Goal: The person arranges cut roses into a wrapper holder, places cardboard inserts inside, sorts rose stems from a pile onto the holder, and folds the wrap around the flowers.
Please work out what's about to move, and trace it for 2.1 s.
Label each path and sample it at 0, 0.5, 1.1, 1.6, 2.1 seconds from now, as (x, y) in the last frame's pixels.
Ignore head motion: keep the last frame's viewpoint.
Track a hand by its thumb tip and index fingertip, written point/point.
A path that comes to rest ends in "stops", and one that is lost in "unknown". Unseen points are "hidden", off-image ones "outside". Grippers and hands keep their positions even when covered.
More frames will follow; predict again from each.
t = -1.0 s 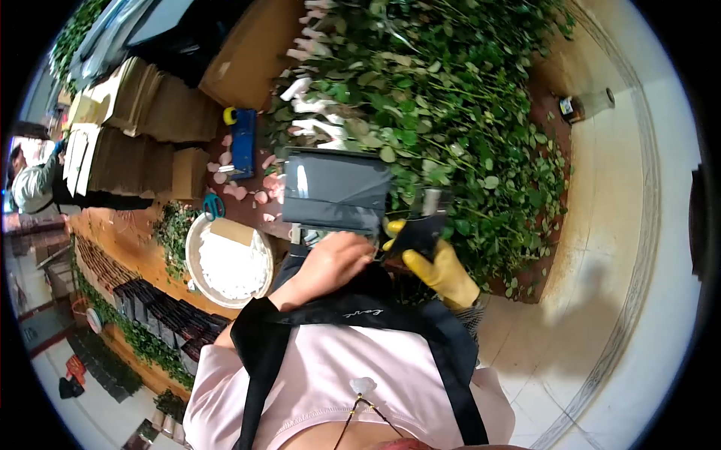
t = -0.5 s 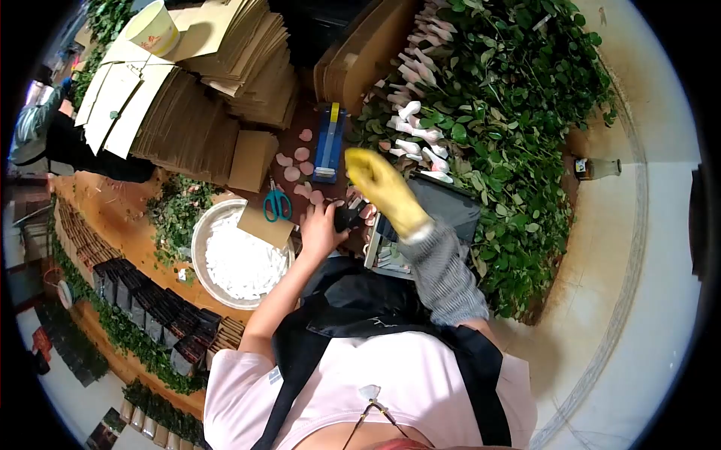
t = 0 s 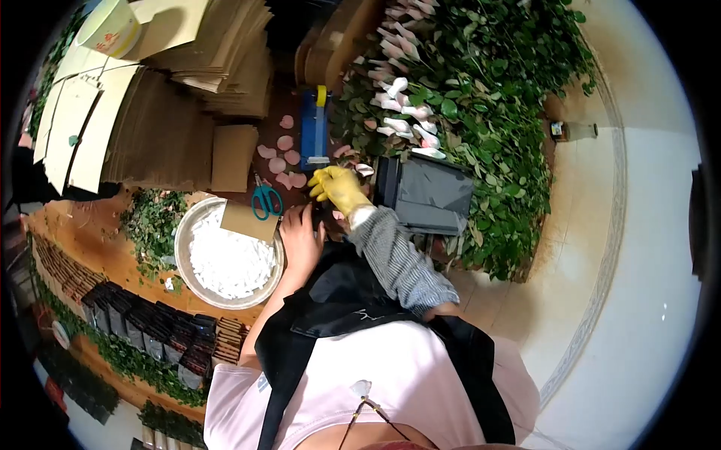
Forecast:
black handheld tool: (321, 214) (333, 190) (333, 190) (333, 190) hidden
left hand: (319, 224)/(308, 203) (305, 219)/(301, 206) (290, 182)/(290, 175) (335, 181)/(338, 186) (493, 174)/(505, 169)
right hand: (317, 174)/(313, 178) (432, 215)/(446, 234) (322, 152)/(314, 156) (333, 223)/(326, 230) (505, 230)/(487, 239)

